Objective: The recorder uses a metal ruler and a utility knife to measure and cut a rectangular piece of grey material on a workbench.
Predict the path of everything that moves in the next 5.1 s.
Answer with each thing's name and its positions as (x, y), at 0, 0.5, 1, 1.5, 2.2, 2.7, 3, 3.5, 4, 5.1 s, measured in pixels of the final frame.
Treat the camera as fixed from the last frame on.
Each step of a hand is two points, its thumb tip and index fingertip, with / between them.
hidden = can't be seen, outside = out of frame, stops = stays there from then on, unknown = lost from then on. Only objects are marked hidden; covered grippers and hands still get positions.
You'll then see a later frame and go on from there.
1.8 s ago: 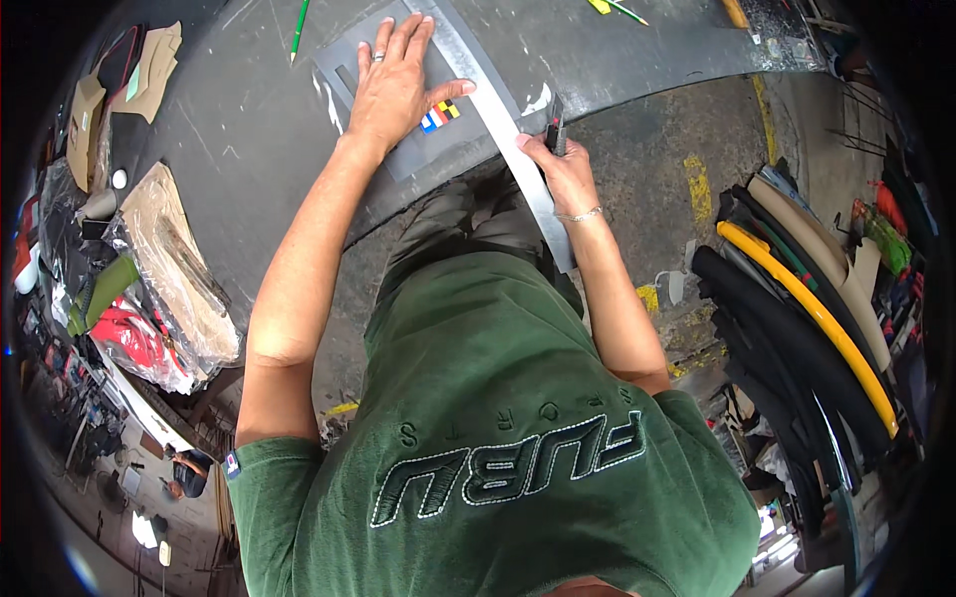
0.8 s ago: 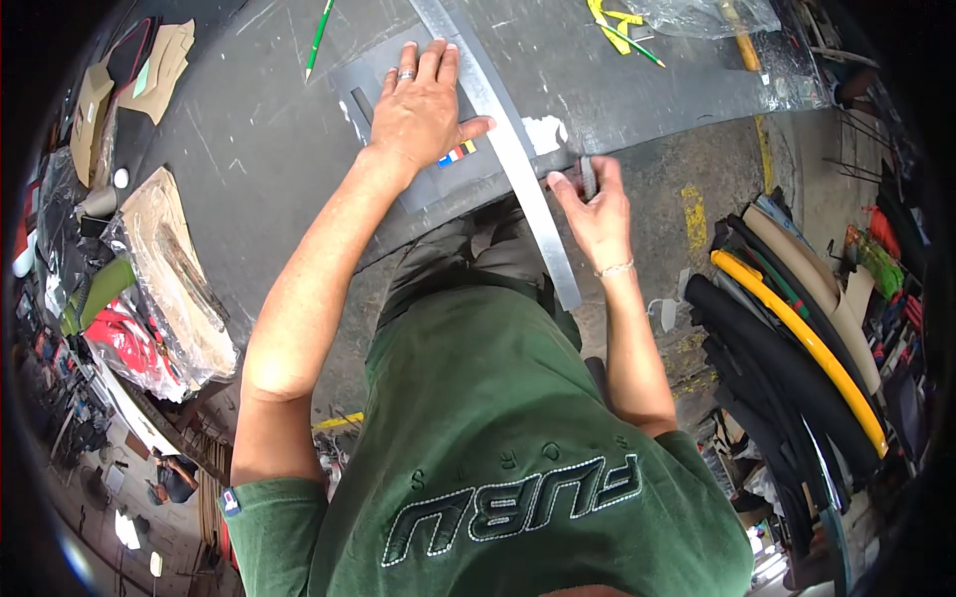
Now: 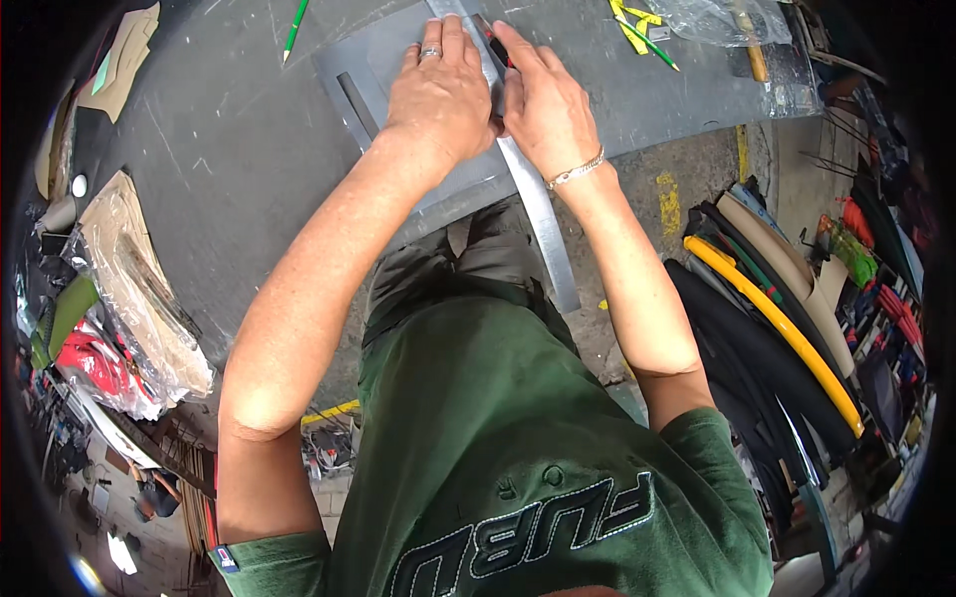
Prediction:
long metal ruler: (508, 142) (509, 144) (510, 144) (517, 148) (518, 154) stops
utility knife: (496, 51) (495, 50) (490, 42) (515, 80) (541, 157) (653, 136) (626, 71) hidden hidden hidden
right hand: (520, 75)/(507, 27) (517, 73)/(501, 25) (524, 70)/(509, 24) (536, 105)/(515, 56) (568, 186)/(552, 132) (663, 154)/(675, 123) outside outside/(493, 20) outside outside

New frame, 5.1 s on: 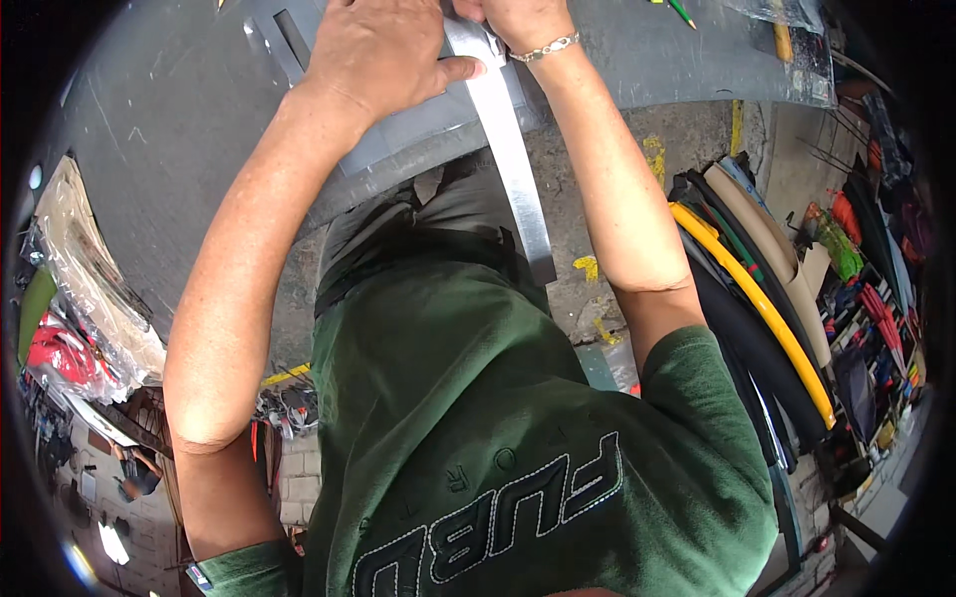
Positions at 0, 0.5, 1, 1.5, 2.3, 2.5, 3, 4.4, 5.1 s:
long metal ruler: (494, 104) (491, 105) (489, 111) (487, 88) (599, 27) (599, 27) (585, 21) (468, 45) (406, 60)
utility knife: hidden hidden hidden (571, 102) (833, 183) (757, 180) (674, 144) (542, 221) (493, 167)
grey material panel with flag patch: (391, 66) (388, 67) (387, 72) (389, 48) (315, 27) (365, 63) (352, 56) (484, 11) (484, 11)
left hand: (490, 74)/outside (474, 59)/(420, 3) (470, 60)/(421, 2) (496, 40)/outside (209, 37)/(213, 32) (273, 96)/(266, 70) (271, 43)/(271, 18) outside (389, 36)/outside
right hand: outside outside outside (535, 141)/(575, 100) (842, 211)/(843, 189) (756, 210)/(751, 173) (657, 143)/(668, 134) (523, 209)/(543, 237) (465, 174)/(480, 187)

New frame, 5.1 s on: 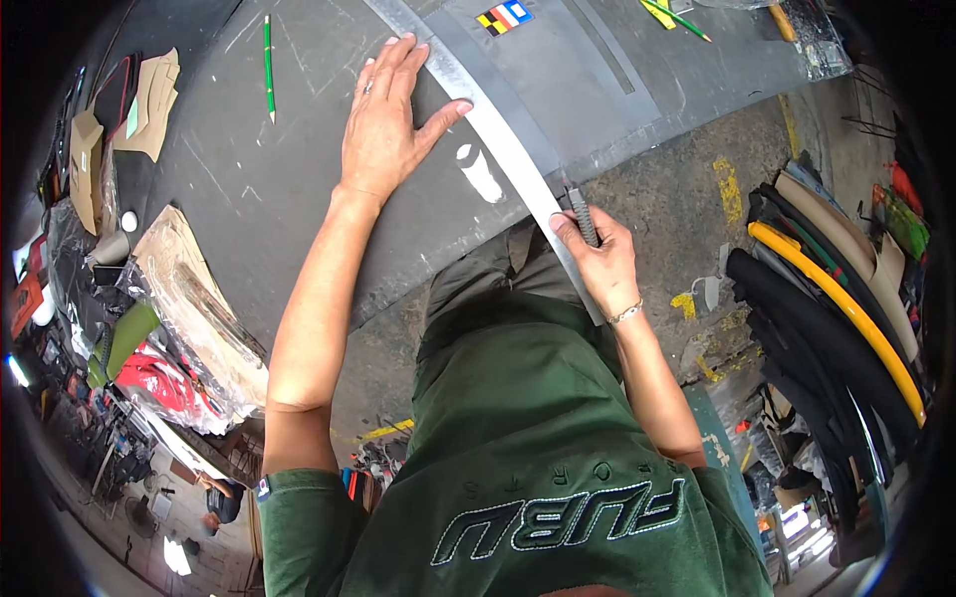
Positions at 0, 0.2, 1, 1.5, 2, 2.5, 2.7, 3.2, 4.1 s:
long metal ruler: (488, 125) (491, 127) (484, 143) (493, 150) (503, 154) (512, 148) (509, 147) (508, 142) (504, 135)
utility knife: (581, 212) (589, 206) (575, 199) (586, 205) (614, 218) (602, 205) (600, 204) (600, 192) (597, 188)
right hand: (558, 221)/(572, 232) (561, 216)/(567, 222) (540, 219)/(541, 224) (544, 223)/(545, 225) (560, 229)/(562, 230) (558, 211)/(565, 221) (555, 210)/(563, 221) (555, 199)/(572, 221) (556, 197)/(574, 223)

